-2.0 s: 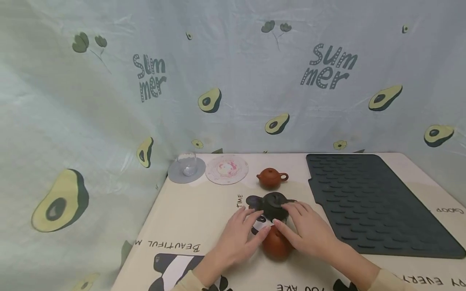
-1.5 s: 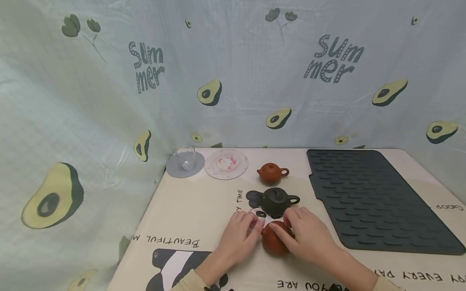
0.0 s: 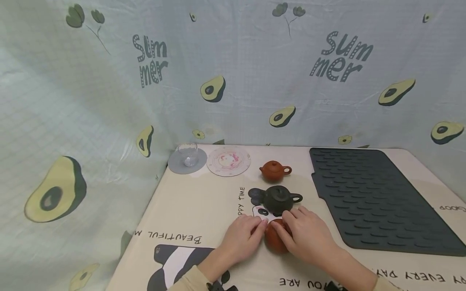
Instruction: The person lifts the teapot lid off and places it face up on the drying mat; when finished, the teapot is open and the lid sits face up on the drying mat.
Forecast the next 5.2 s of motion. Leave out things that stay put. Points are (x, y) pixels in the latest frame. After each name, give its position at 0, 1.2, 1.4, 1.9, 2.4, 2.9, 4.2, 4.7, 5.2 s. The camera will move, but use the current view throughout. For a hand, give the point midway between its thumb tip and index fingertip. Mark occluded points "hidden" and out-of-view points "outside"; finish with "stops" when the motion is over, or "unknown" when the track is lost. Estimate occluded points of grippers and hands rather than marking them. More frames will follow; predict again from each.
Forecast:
reddish-brown clay teapot lid: (278, 227) (282, 224) (282, 226) (282, 224) (286, 214) (288, 213) (282, 189) (298, 179) (309, 172)
right hand: (278, 226) (283, 219) (281, 220) (278, 212) (282, 203) (284, 202) (279, 180) (288, 176) (297, 172)

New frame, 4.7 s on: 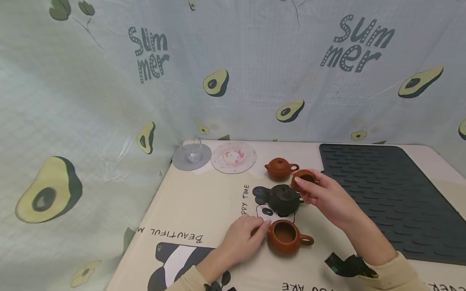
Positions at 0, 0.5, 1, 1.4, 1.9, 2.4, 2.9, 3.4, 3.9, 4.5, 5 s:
reddish-brown clay teapot lid: (304, 180) (318, 173) (331, 170) (336, 167) (345, 164) (360, 163) (384, 168) (414, 169) (432, 178) (425, 182) (424, 183)
right hand: (293, 177) (303, 173) (315, 168) (324, 166) (332, 165) (353, 161) (379, 165) (413, 168) (429, 175) (428, 181) unknown

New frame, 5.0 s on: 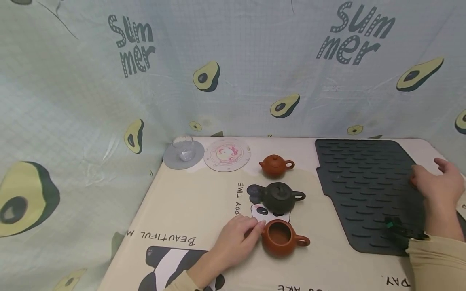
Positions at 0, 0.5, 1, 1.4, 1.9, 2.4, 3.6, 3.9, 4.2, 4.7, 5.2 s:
left hand: (258, 230) (258, 230) (257, 230) (258, 230) (255, 213) (258, 192) stops

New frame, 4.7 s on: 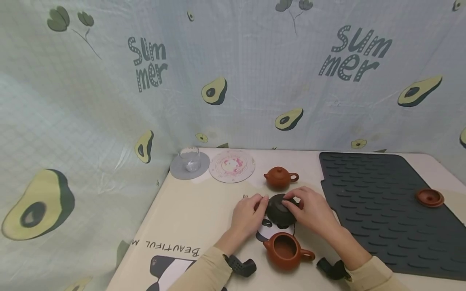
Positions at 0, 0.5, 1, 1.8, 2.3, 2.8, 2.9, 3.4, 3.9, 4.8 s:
black clay teapot lid: (281, 202) (285, 198) (290, 193) (295, 187) (297, 186) (295, 185) (295, 185) (296, 183) (297, 183) (310, 182)
right hand: (282, 202) (285, 195) (290, 187) (292, 180) (294, 180) (299, 177) (299, 178) (300, 176) (298, 179) (301, 180)

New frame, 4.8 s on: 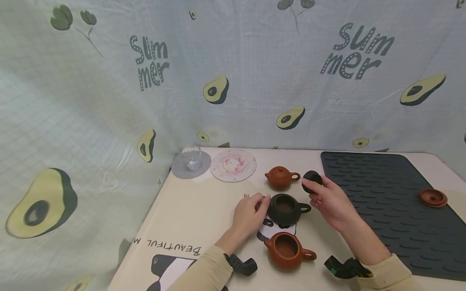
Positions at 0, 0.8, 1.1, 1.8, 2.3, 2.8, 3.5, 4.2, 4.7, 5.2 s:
black clay teapot lid: (312, 181) (348, 169) (370, 169) (385, 175) (391, 182) (388, 189) stops
right hand: (303, 179) (341, 167) (366, 164) (386, 173) (390, 179) (390, 187) (390, 190) (391, 185) (382, 172) (355, 168)

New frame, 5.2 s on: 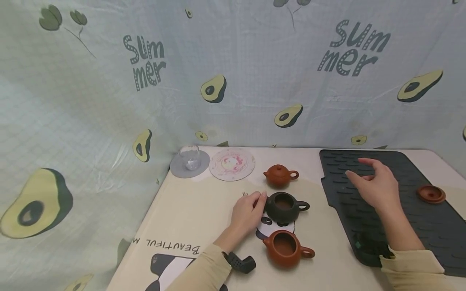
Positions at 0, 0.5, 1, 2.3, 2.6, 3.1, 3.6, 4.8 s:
left hand: (260, 200) (261, 200) (260, 197) (260, 196) (260, 196) (259, 194) (260, 194) (260, 173)
right hand: (352, 166) (336, 169) (332, 169) (324, 171) (323, 171) (320, 172) (316, 174) (282, 167)

